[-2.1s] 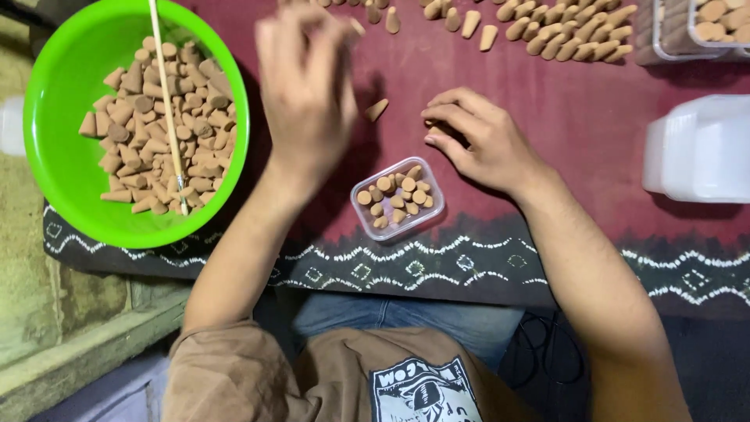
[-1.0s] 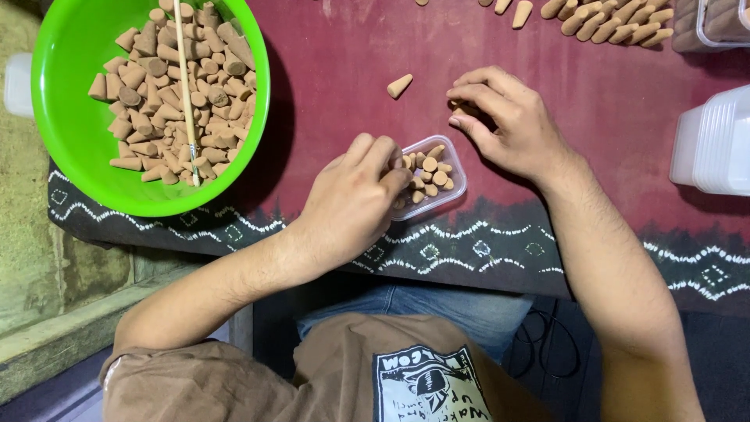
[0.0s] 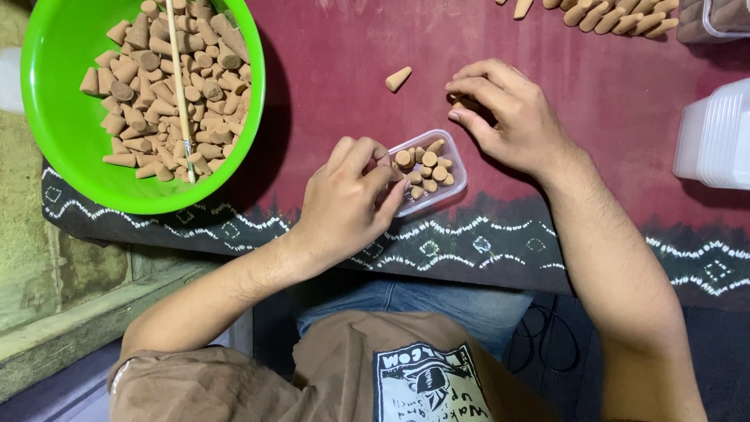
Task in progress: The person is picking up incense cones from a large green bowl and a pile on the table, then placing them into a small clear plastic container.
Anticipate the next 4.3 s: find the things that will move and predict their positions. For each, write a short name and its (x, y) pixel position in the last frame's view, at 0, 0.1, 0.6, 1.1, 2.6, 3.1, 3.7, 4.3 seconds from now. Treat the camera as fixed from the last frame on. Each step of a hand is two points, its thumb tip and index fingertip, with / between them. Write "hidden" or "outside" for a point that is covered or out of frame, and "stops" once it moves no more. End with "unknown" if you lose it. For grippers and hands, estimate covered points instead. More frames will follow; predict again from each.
tan incense cone: (454, 98) (454, 98) (453, 100) (458, 102) (457, 127) (396, 185) (403, 177) (389, 180)
left hand: (407, 181)/(387, 181) (407, 182)/(388, 182) (409, 180)/(388, 178) (402, 101)/(399, 100) (409, 74)/(407, 70) (410, 81)/(408, 73) (402, 73)/(400, 68) (404, 74)/(402, 71)
right hand: (450, 107)/(449, 88) (450, 107)/(449, 88) (449, 107)/(449, 88) (447, 112)/(455, 91) (455, 133)/(465, 120) (399, 196)/(403, 190) (416, 185)/(412, 175) (408, 193)/(399, 188)

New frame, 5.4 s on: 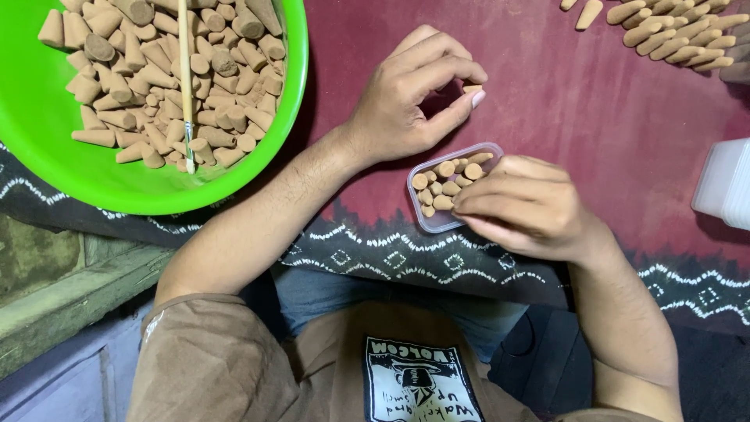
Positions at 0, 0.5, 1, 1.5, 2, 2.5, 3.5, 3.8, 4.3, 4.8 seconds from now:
tan incense cone: (445, 203) (561, 134) (528, 121) (560, 107) (521, 145) (476, 176) (462, 172) (479, 169) hidden hidden
tan incense cone: (472, 89) (465, 73) (477, 79) (478, 93) (477, 97) (477, 107) (475, 104) (482, 98) (500, 139) (507, 132)
left hand: (482, 90)/(480, 85) (471, 73)/(482, 62) (483, 93)/(482, 64) (487, 103)/(485, 83) (489, 106)/(480, 95) (488, 114)/(482, 106) (487, 112)/(482, 101) (488, 106)/(485, 91) (497, 141)/(494, 130) (492, 131)/(499, 123)
right hand: (458, 218)/(457, 206) (589, 124)/(608, 109) (536, 100)/(545, 95) (569, 87)/(574, 78) (513, 149)/(534, 124) (471, 188)/(486, 173) (450, 207)/(467, 170) (484, 172)/(500, 151) (500, 143)/(511, 128) (513, 132)/(525, 123)

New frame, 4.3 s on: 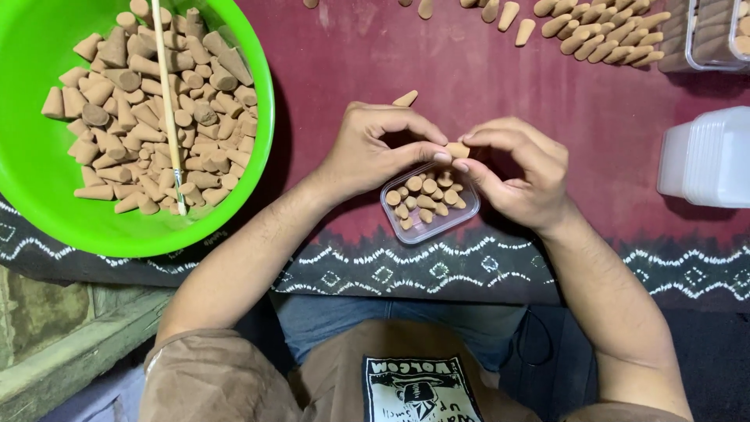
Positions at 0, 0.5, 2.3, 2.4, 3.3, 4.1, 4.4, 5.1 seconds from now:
tan incense cone: (457, 150) (461, 143) (495, 88) stops
tan incense cone: hidden hidden hidden hidden (470, 168) (435, 172) stops
left hand: (451, 152)/(446, 144) (446, 145)/(450, 137) (395, 70)/(397, 60) (396, 70)/(398, 59) (403, 83)/(405, 72) (428, 192)/(449, 146) (426, 199)/(452, 142) (435, 158)/(446, 124)

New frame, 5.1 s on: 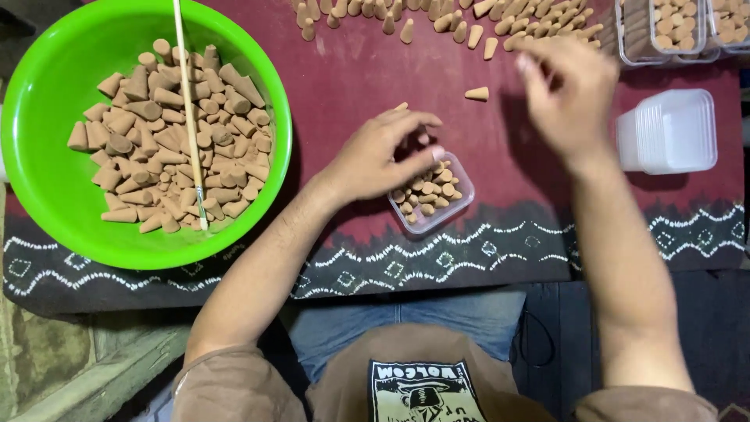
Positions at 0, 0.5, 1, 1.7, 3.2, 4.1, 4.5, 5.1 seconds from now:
tan incense cone: hidden hidden (583, 14) (487, 182) (434, 192) hidden hidden hidden
tan incense cone: hidden hidden hidden hidden hidden hidden (536, 52) (467, 119)
left hand: (437, 154)/(441, 127) (409, 109)/(408, 96) (408, 109)/(408, 92) (412, 118)/(413, 99) (414, 120)/(416, 101) (412, 113)/(410, 89) (413, 118)/(413, 92) (439, 129)/(442, 103)

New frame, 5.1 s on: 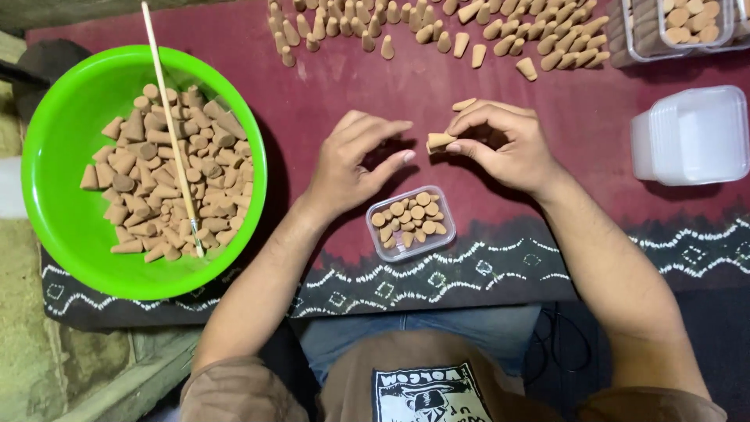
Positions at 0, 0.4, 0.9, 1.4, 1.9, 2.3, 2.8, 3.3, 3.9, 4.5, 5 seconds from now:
tan incense cone: (439, 141) (431, 152) (402, 143) (399, 147) (398, 143) (397, 144) (397, 145) (410, 149) (422, 197) (396, 228) (397, 234)
tan incense cone: (438, 150) (444, 146) (452, 141) (447, 172) (404, 238) (399, 245) stops
left hand: (410, 154)/(409, 128) (425, 164)/(430, 141) (405, 147)/(409, 132) (402, 149)/(404, 137) (399, 149)/(402, 141) (398, 149)/(401, 141) (400, 149)/(400, 137) (409, 160)/(403, 150) (398, 145)/(397, 125) (390, 140)/(391, 124) (388, 137)/(389, 122)
right hand: (447, 139)/(453, 133) (435, 156)/(441, 143) (440, 154)/(447, 138) (441, 176)/(451, 170) (405, 239)/(406, 241) (398, 248)/(397, 247) (398, 268)/(394, 251) (424, 164)/(430, 148) (419, 202)/(424, 193) (403, 244)/(400, 240) (425, 194)/(426, 193)

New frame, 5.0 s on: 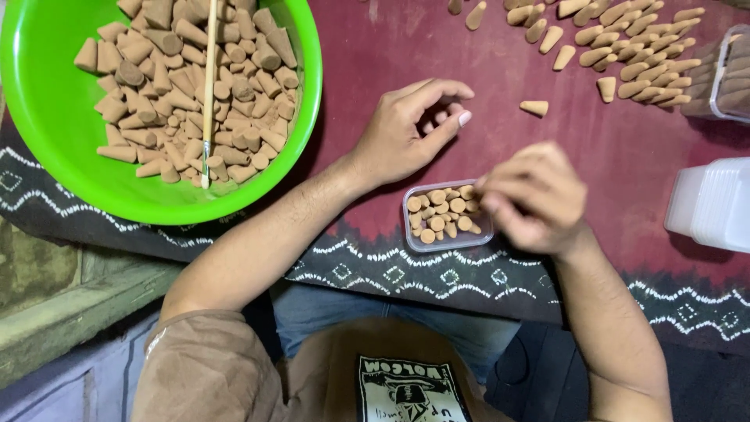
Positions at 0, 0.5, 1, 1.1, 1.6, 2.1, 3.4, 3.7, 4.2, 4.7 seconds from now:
tan incense cone: hidden hidden hidden hidden hidden (441, 110) (441, 110) (461, 115) (488, 161) (496, 197)
tan incense cone: (534, 108) (526, 112) (438, 215) (432, 214) (420, 218) (421, 215) hidden hidden hidden hidden
left hand: (464, 116)/(470, 100) (456, 100)/(459, 91) (456, 101)/(459, 91) (456, 102)/(459, 91) (459, 109)/(463, 95) (415, 210)/(439, 180) (443, 131)/(437, 107) (455, 128)/(458, 112) (482, 175)/(491, 153) (486, 169)/(487, 156)
right hand: (486, 190)/(485, 189) (534, 119)/(534, 111) (453, 228)/(450, 218) (441, 229)/(442, 218) (428, 231)/(423, 222) (428, 233)/(423, 222) (545, 112)/(548, 92) (501, 145)/(508, 135) (494, 160)/(483, 169) (490, 202)/(498, 199)

